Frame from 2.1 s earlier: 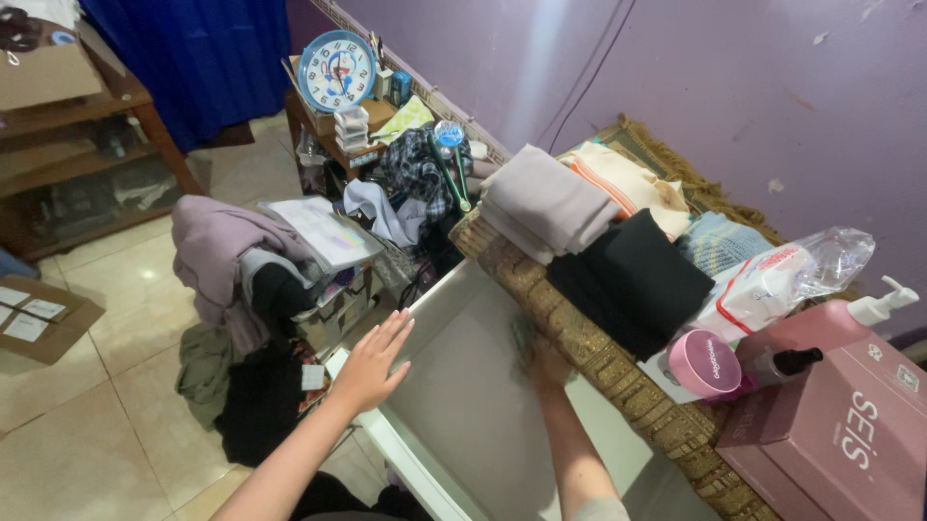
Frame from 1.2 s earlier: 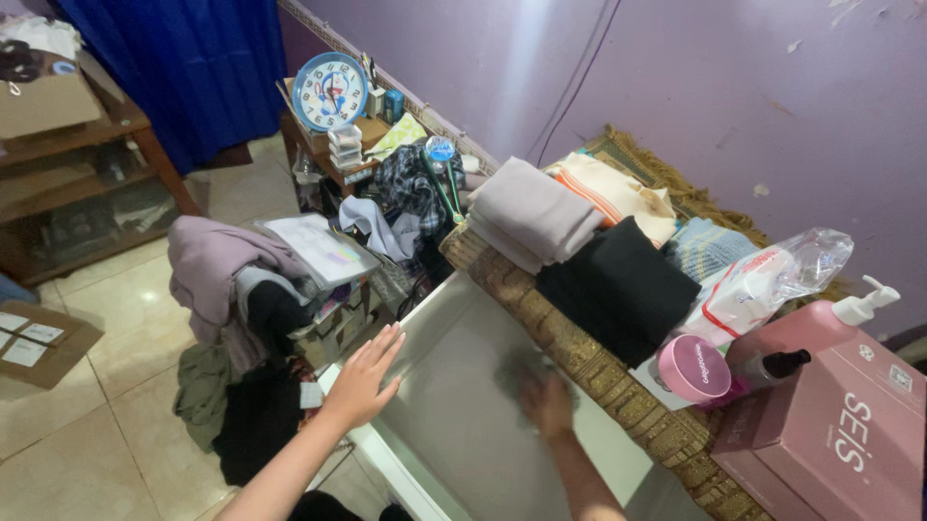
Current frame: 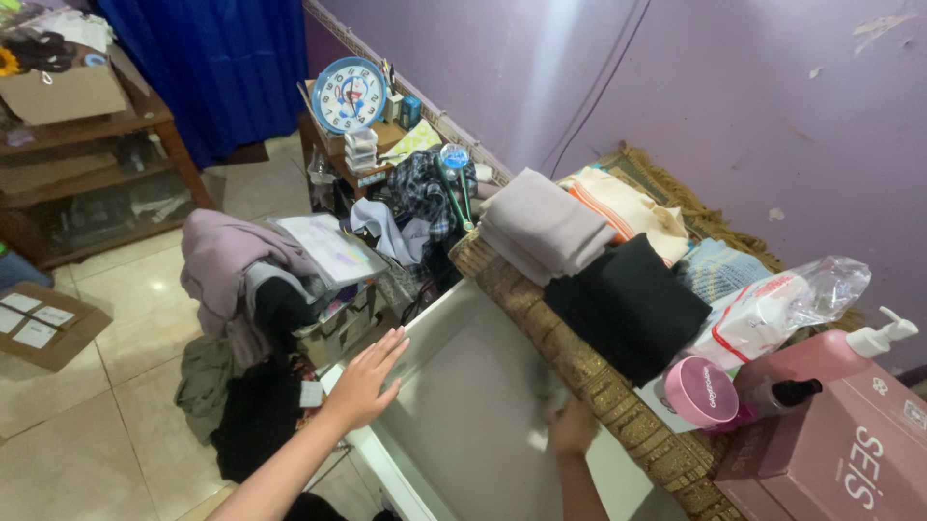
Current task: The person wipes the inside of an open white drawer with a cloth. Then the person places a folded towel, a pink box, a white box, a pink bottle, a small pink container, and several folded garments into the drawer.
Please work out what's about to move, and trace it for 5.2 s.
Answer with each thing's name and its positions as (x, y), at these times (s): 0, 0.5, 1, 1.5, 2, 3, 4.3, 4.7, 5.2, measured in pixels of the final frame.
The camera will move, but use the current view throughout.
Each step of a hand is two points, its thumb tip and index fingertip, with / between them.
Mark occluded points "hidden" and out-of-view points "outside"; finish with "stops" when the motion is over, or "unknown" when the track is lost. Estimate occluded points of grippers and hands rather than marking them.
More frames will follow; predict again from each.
grey-green cleaning cloth: (549, 405) (538, 397) (437, 442) (507, 406) (536, 393) (549, 406) (608, 455) (607, 467) (576, 511)
right hand: (551, 403)/(561, 400) (535, 406)/(556, 393) (437, 469)/(439, 432) (507, 422)/(516, 388) (527, 403)/(549, 389) (544, 417)/(566, 396) (618, 442)/(642, 449) (598, 473)/(640, 460) (557, 512)/(606, 493)

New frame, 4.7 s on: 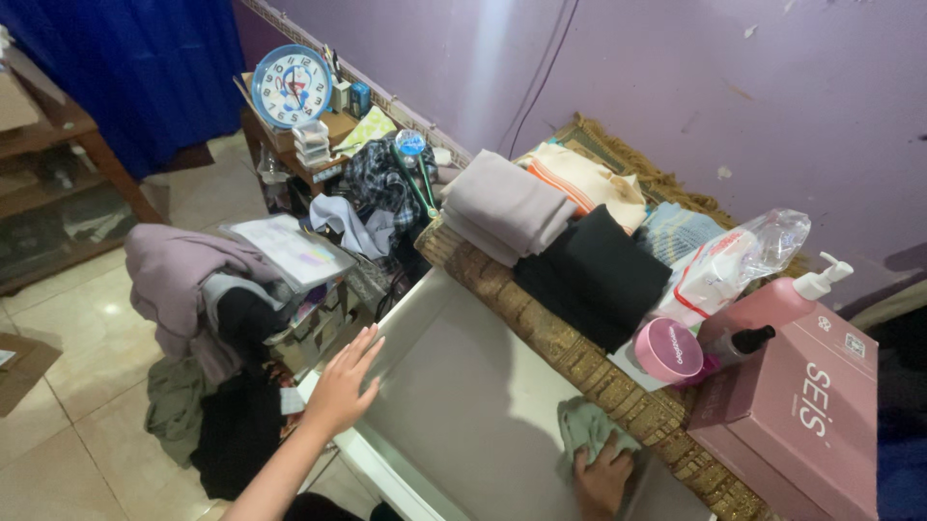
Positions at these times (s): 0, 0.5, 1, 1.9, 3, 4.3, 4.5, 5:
grey-green cleaning cloth: (589, 434) (564, 480) (430, 430) (584, 435) (579, 434) (520, 415) (523, 417) (539, 412)
left hand: (375, 381)/(380, 337) (378, 382)/(381, 337) (378, 386)/(381, 341) (376, 388)/(380, 342) (377, 388)/(382, 345) (489, 466)/(513, 416) (506, 472)/(528, 417) (530, 426)/(545, 391)
right hand: (581, 441)/(619, 424) (546, 484)/(590, 459) (426, 450)/(449, 407) (571, 429)/(621, 429) (564, 424)/(610, 431) (544, 452)/(563, 443) outside outside

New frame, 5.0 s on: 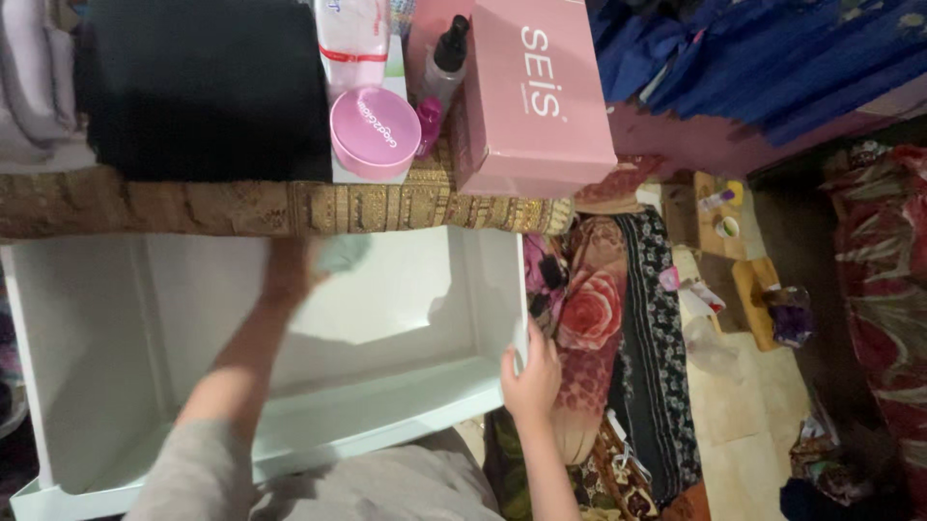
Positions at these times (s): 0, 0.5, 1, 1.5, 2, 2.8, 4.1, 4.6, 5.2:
grey-green cleaning cloth: (338, 255) (396, 252) (445, 250) (445, 333) (251, 286) (302, 347) hidden (408, 252) (437, 292)
left hand: (339, 273)/(328, 231) (313, 228)/(287, 188) (441, 254)/(436, 226) (421, 345)/(440, 339) (260, 339)/(249, 295) (311, 357)/(310, 333) (228, 180)/(207, 154) (394, 213)/(393, 189) (436, 311)/(448, 291)

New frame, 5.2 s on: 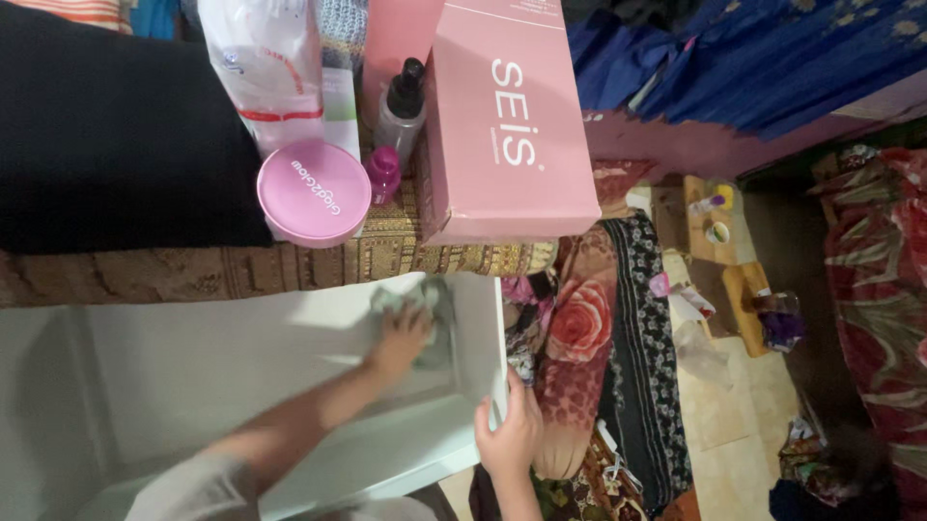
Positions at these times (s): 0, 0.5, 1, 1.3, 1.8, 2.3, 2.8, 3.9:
grey-green cleaning cloth: (416, 318) (411, 300) (409, 298) (401, 362) (374, 355) (345, 348) (339, 361) (318, 363)
left hand: (415, 339)/(427, 317) (391, 293)/(402, 253) (382, 285)/(396, 254) (388, 389)/(411, 364) (319, 258)/(330, 228) (339, 376)/(358, 349) (323, 392)/(352, 361) (304, 399)/(332, 366)

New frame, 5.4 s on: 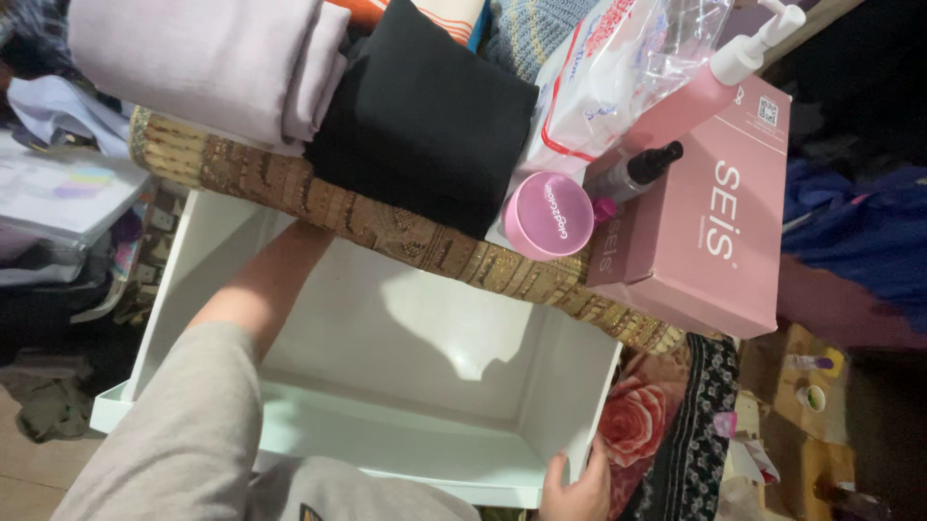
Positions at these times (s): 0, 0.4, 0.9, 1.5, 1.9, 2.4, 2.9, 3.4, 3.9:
grey-green cleaning cloth: hidden (361, 291) (335, 280) (317, 244) (287, 349) (356, 435) (521, 454) (334, 428) (510, 435)
left hand: (366, 206)/(376, 173) (345, 324)/(380, 287) (309, 302)/(351, 281) (325, 261)/(334, 221) (277, 364)/(293, 340) (354, 445)/(344, 435) (502, 464)/(489, 453) (333, 424)/(322, 421) (527, 424)/(517, 417)
right hand: (562, 452)/(594, 428) (561, 455)/(593, 429) (563, 452)/(594, 430) (571, 452)/(598, 429) (568, 451)/(597, 428) (573, 444)/(605, 425) (585, 447)/(610, 423) stops

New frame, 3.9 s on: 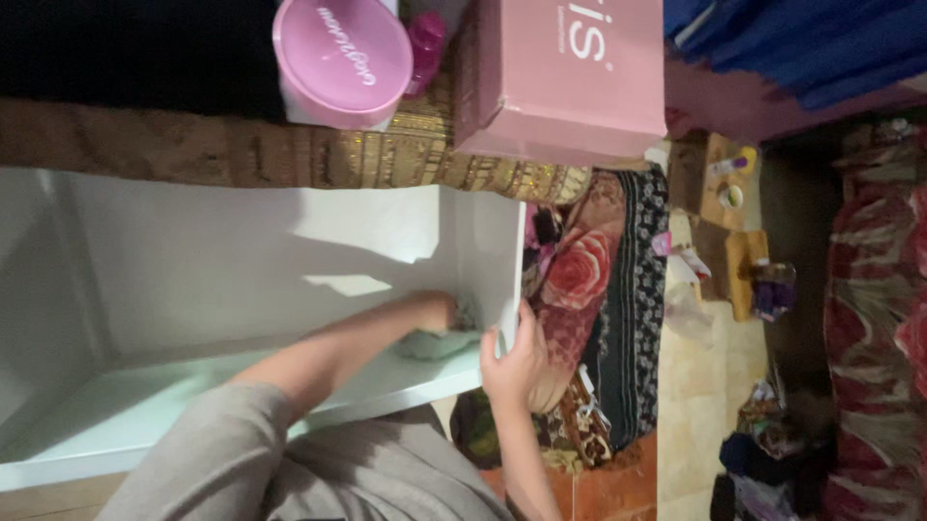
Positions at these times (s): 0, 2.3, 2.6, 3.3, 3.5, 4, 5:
grey-green cleaning cloth: (442, 336) (35, 311) (75, 328) (193, 372) (129, 358) (336, 350) (281, 340)
left hand: (456, 321)/(446, 318) (103, 331)/(95, 318) (114, 358)/(120, 335) (104, 390)/(78, 389) (45, 415)/(24, 414) (64, 415)/(43, 385) (38, 415)/(24, 396)

